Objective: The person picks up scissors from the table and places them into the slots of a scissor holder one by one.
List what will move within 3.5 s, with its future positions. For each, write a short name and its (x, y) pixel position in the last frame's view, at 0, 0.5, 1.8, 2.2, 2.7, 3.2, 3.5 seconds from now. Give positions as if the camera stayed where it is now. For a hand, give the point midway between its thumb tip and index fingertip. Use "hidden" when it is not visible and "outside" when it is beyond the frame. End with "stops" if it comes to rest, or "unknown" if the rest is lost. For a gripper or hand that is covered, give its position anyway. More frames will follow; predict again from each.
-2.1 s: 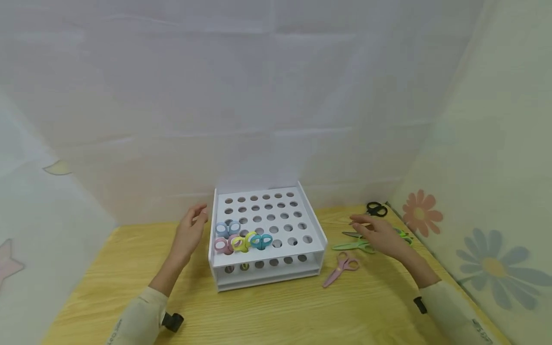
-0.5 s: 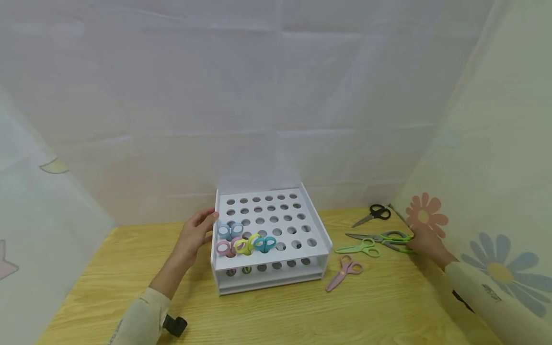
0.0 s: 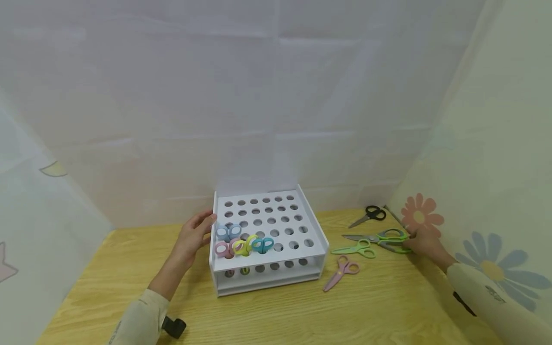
large green and gray scissors: (381, 239) (382, 234) (361, 213) (363, 202) (352, 190) (323, 204) hidden
right hand: (415, 248) (415, 229) (380, 195) (381, 182) (379, 168) (349, 176) unknown

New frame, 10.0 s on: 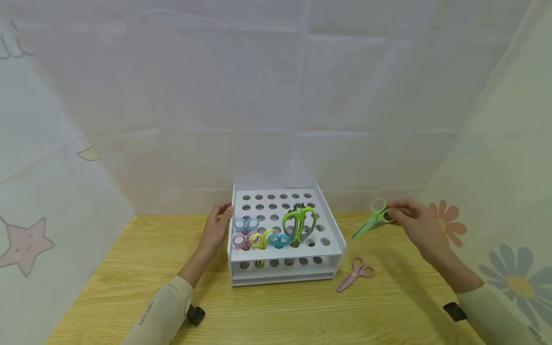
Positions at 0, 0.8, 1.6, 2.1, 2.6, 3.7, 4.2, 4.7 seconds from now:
small light green scissors: (373, 218) (344, 210) (321, 218) (321, 223) stops
right hand: (396, 209) (367, 202) (335, 214) (332, 222) (330, 221) (370, 240) (373, 269) (373, 271)

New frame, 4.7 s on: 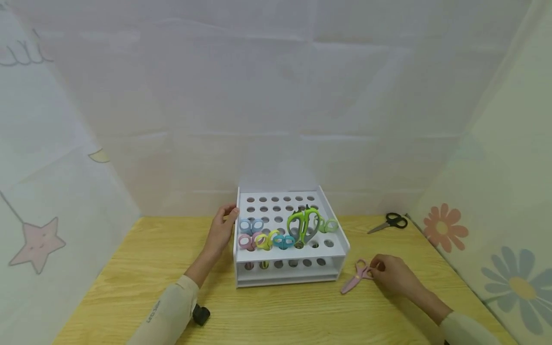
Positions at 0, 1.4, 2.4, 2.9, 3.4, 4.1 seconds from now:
small pink scissors: (359, 275) (364, 268) (365, 246) (346, 226) (332, 232) hidden
right hand: (377, 273) (383, 256) (387, 235) (368, 216) (346, 226) unknown

